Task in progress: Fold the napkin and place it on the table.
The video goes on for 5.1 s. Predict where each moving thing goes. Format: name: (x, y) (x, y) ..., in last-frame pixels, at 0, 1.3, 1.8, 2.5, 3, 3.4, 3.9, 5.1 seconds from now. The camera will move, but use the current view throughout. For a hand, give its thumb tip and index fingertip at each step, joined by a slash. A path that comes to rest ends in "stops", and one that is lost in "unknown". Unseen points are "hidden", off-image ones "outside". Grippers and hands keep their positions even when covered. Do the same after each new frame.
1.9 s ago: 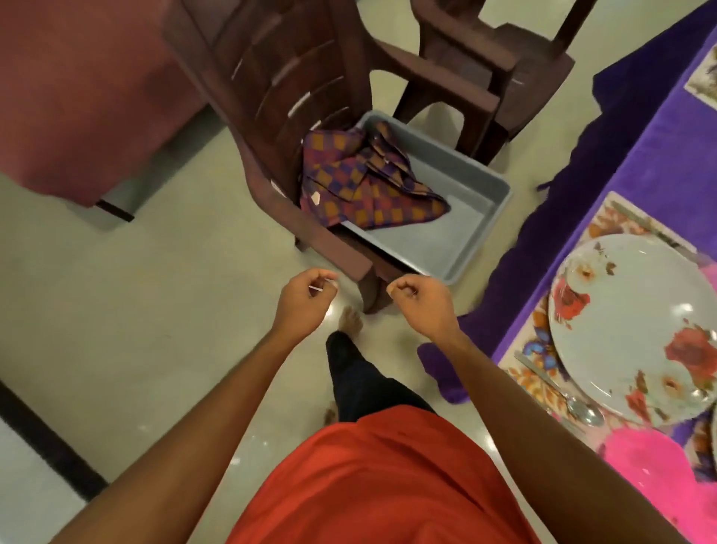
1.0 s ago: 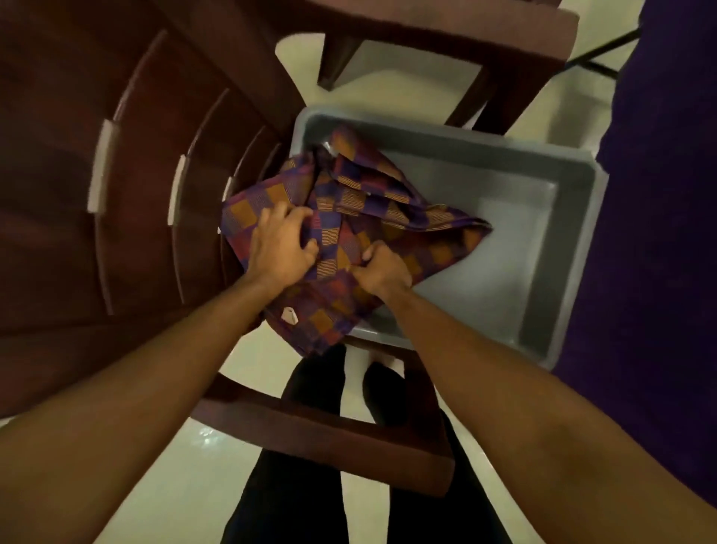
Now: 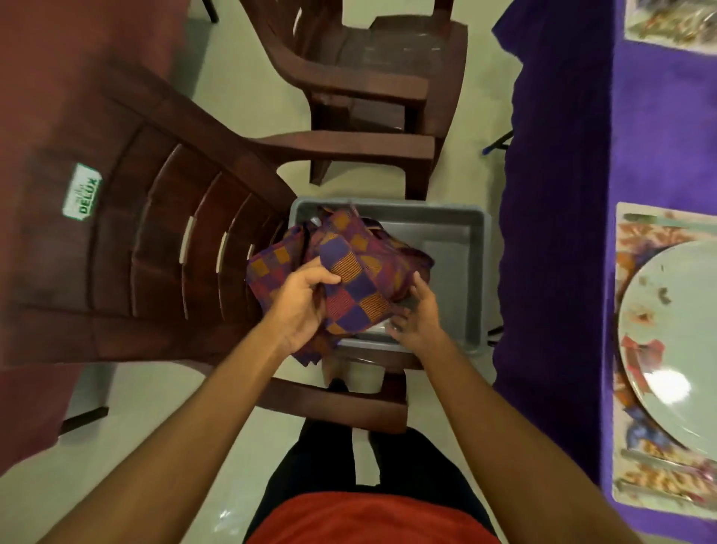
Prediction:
purple and orange checkered napkin: (361, 278) (437, 293) (411, 266) (414, 259) (403, 259) (431, 185) (447, 190) (398, 250)
left hand: (341, 282)/(359, 260) (370, 307)/(388, 287) (347, 262)/(348, 243) (343, 255)/(340, 229) (337, 245)/(333, 226) (327, 203)/(331, 164) (337, 173)/(360, 158) (309, 194)/(326, 194)
right hand: (409, 273)/(394, 284) (503, 246)/(508, 228) (504, 257)/(506, 231) (498, 279)/(495, 228) (495, 265)/(489, 243) (559, 229)/(558, 193) (589, 208)/(588, 193) (515, 227)/(501, 223)

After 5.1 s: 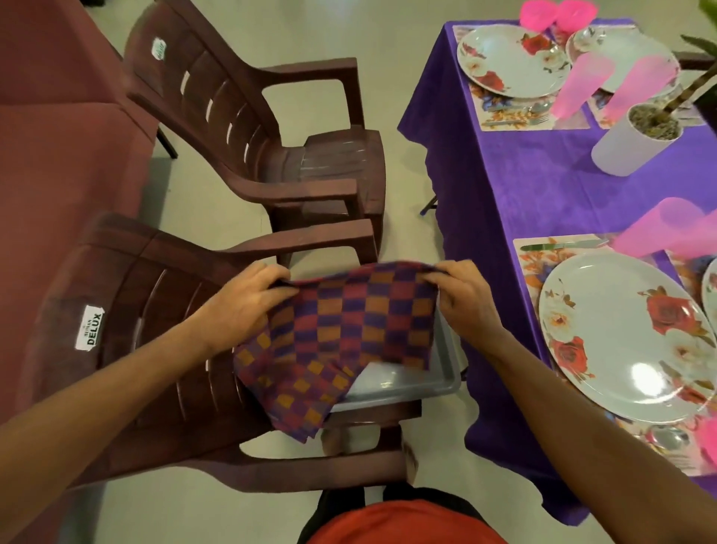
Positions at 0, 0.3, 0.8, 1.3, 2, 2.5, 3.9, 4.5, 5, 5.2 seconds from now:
purple and orange checkered napkin: (356, 314) (364, 273) (378, 296) (367, 341) (360, 329) (353, 334) (398, 343) (397, 336) (391, 330) (391, 335)
left hand: (278, 289)/(291, 285) (288, 283)/(299, 273) (277, 230)/(312, 241) (302, 329)/(308, 321) (296, 300)/(302, 301) (290, 295)/(288, 306) (343, 326)/(338, 333) (378, 333)/(374, 308) (375, 325)/(369, 315) (371, 303)/(367, 308)
right hand: (435, 279)/(427, 276) (443, 266)/(442, 258) (450, 243)/(449, 235) (433, 354)/(433, 329) (440, 311)/(437, 311) (421, 324)/(433, 296) (411, 310)/(401, 307) (420, 315)/(426, 301) (409, 318)/(409, 313) (413, 301)/(406, 297)

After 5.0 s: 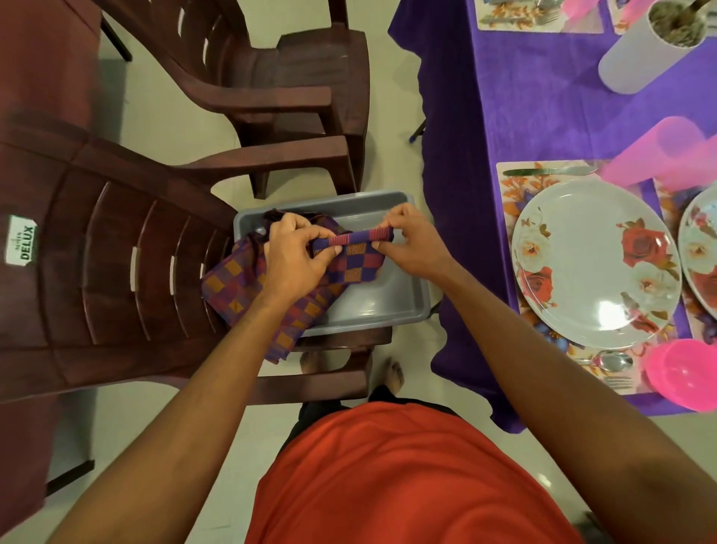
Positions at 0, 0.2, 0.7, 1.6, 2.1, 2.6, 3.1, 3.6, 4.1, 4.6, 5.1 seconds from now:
purple and orange checkered napkin: (353, 252) (350, 256) (344, 262) (441, 226) (502, 165) (552, 119) (563, 125) (552, 131) stops
purple and orange checkered napkin: hidden hidden hidden hidden hidden hidden hidden hidden (341, 254) (285, 288) (293, 284)
left hand: (338, 248)/(332, 238) (332, 224)/(328, 228) (327, 228)/(290, 214) (418, 232)/(407, 215) (478, 147)/(460, 142) (523, 103)/(519, 98) (556, 106)/(543, 87) (543, 143)/(535, 113) (349, 213)/(352, 208) (262, 285)/(263, 275) (281, 261)/(282, 254)
right hand: (375, 242)/(375, 237) (379, 223)/(372, 219) (358, 261)/(369, 207) (448, 252)/(474, 217) (541, 165)/(537, 153) (588, 113)/(588, 107) (589, 119)/(592, 91) (575, 144)/(562, 113) (387, 189)/(390, 186) (315, 295)/(321, 299) (322, 282)/(340, 276)

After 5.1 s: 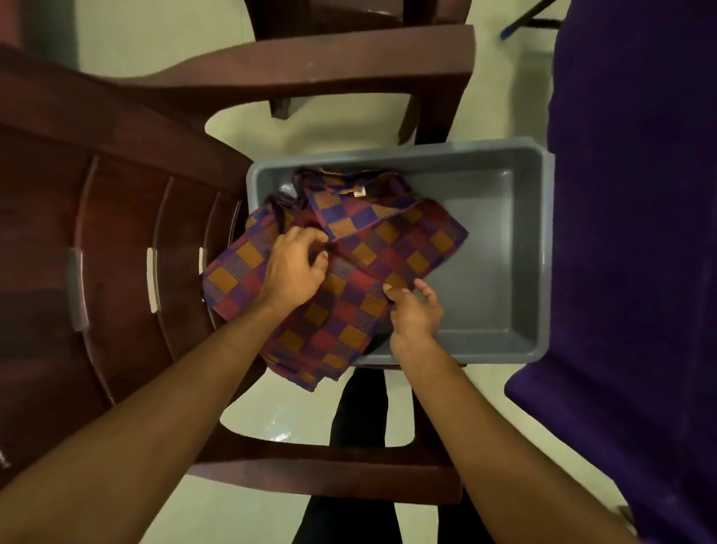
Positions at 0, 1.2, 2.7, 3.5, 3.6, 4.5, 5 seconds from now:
purple and orange checkered napkin: (342, 297) (547, 429) (530, 519) (712, 371) outside (581, 339) (570, 276)
left hand: (321, 253)/(322, 239) (455, 348)/(446, 275) (526, 429)/(506, 431) (593, 351)/(565, 285) (653, 346)/(612, 277) (398, 275)/(432, 285) (401, 197)/(412, 188)
right hand: (383, 288)/(408, 280) (565, 358)/(509, 361) (561, 367)/(552, 360) outside (703, 307)/(683, 261) outside/(693, 264) (679, 253)/(659, 248)

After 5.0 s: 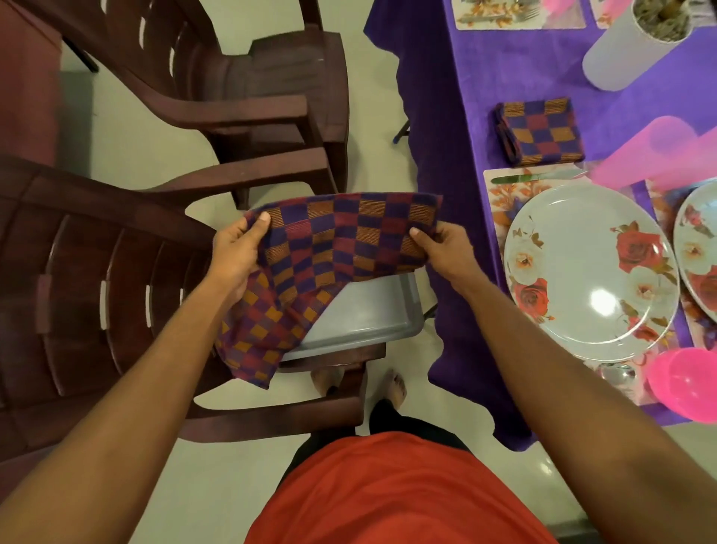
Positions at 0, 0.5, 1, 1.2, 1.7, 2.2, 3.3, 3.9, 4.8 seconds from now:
purple and orange checkered napkin: (342, 238) (328, 252) (326, 263) (333, 254) (337, 256) (336, 261) (349, 270) (373, 265) (683, 313)
left hand: (267, 215)/(277, 214) (322, 227)/(334, 232) (318, 238)/(328, 257) (334, 243)/(338, 264) (351, 245)/(347, 265) (306, 238)/(320, 238) (317, 276)/(320, 255) (339, 233)/(336, 222) (654, 332)/(641, 277)
right hand: (412, 231)/(410, 231) (339, 248)/(331, 228) (339, 258)/(327, 242) (334, 253)/(335, 260) (326, 265)/(339, 250) (359, 262)/(356, 224) (371, 269)/(383, 264) (414, 242)/(412, 220) (716, 326)/outside

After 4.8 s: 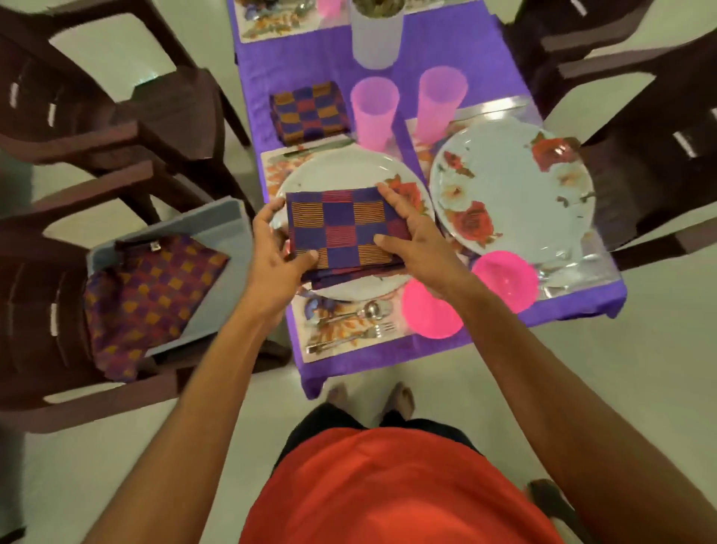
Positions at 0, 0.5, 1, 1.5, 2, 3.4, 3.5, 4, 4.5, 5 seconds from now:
purple and orange checkered napkin: (342, 233) (504, 202) (552, 67) (471, 69) (470, 72) hidden hidden hidden hidden hidden
purple and orange checkered napkin: (151, 297) (151, 297) (151, 297) (151, 297) (151, 297) (151, 297) (151, 297) (159, 299) (156, 302) (121, 302)
left hand: (315, 252)/(288, 206) (462, 210)/(455, 181) (515, 78)/(533, 65) (450, 80)/(452, 76) (451, 87)/(445, 81) (80, 446)/(85, 440) (78, 420)/(82, 415) (96, 309)/(93, 298) (101, 300)/(97, 285) (98, 276)/(103, 264)
right hand: (377, 241)/(379, 187) (536, 214)/(542, 175) (569, 78)/(569, 49) (489, 65)/(484, 47) (489, 63)/(487, 51) (166, 371)/(168, 379) (161, 346)/(171, 353) (168, 309)/(191, 310) (168, 292)/(173, 298) (97, 262)/(108, 268)

